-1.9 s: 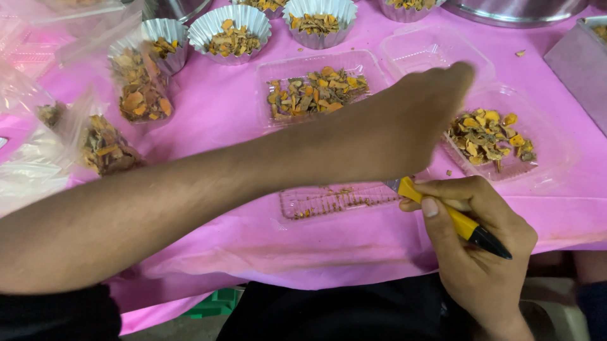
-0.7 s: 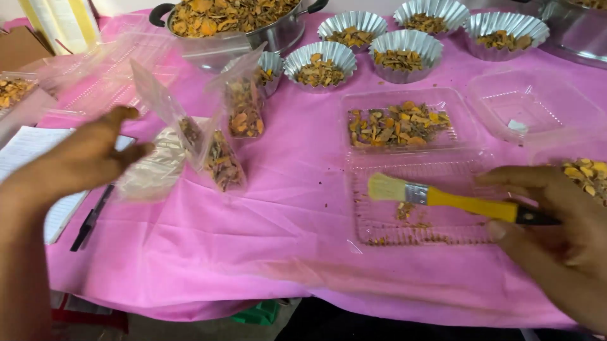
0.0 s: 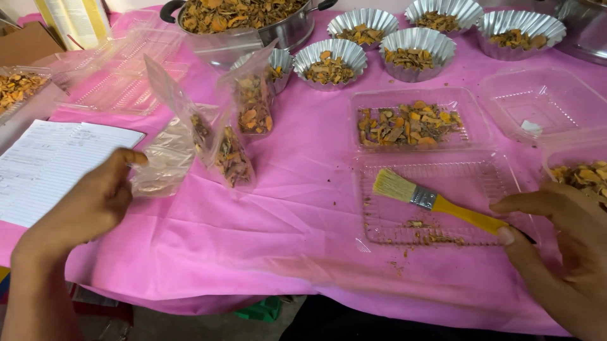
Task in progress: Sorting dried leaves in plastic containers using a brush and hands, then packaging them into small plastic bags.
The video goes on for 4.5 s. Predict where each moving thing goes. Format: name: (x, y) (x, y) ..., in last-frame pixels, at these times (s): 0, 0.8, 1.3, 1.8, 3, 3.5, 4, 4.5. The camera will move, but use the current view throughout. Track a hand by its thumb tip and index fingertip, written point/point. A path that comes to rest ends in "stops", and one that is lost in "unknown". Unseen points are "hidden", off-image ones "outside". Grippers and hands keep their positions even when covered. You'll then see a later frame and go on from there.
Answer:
small clear plastic bag: (163, 163) (147, 137) (96, 152) (319, 291) (500, 251) (453, 243) (420, 276) (477, 297)
small clear plastic bag: hidden hidden (144, 197) (144, 197) (148, 185) (237, 330) (160, 262) (116, 222)
left hand: (131, 186)/(148, 165) (99, 140)/(97, 132) (72, 143)/(72, 142) (238, 246)/(242, 245) (128, 212)/(143, 193) (180, 316)/(220, 330) (315, 276)/(340, 229) (68, 252)/(91, 236)
right hand: (506, 227)/(499, 208) (504, 234)/(493, 218) (501, 232)/(489, 217) (518, 299)/(485, 250) (590, 286)/(591, 278) (526, 302)/(481, 284) (489, 263)/(474, 249) (576, 311)/(521, 291)

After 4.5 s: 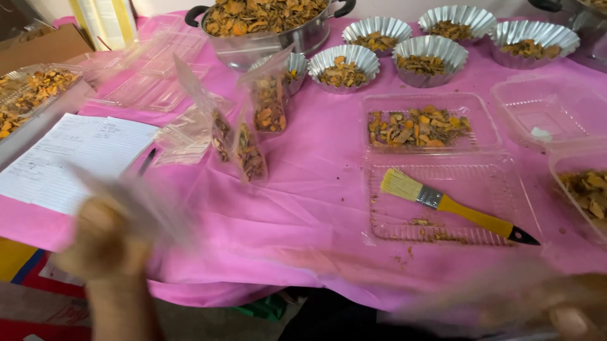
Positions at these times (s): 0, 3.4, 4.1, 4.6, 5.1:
small clear plastic bag: (479, 301) (517, 337) (560, 237) outside outside
small clear plastic bag: (138, 207) hidden hidden (506, 190) (509, 188)
right hand: (579, 319)/(525, 298) outside outside/(602, 287) outside outside

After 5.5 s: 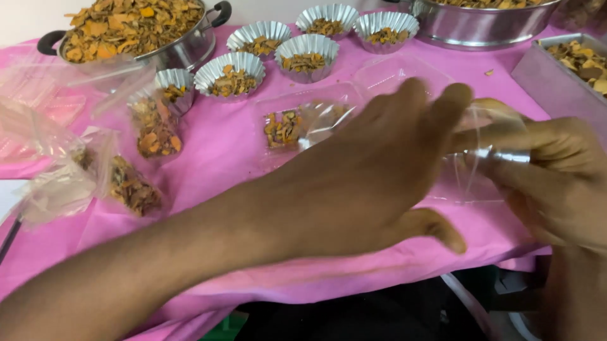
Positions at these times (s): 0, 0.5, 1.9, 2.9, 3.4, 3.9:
small clear plastic bag: (479, 156) (451, 124) (419, 120) (442, 104) (414, 111) (415, 112)
left hand: (456, 245)/(456, 113) (458, 153)/(423, 130) (415, 152)/(388, 129) (461, 135)/(434, 97) (408, 141)/(382, 115) (411, 148)/(382, 115)
right hand: (479, 165)/(450, 141) (553, 101)/(529, 79) (453, 150)/(451, 160) (484, 103)/(452, 90) (433, 180)/(438, 165) (449, 134)/(440, 138)

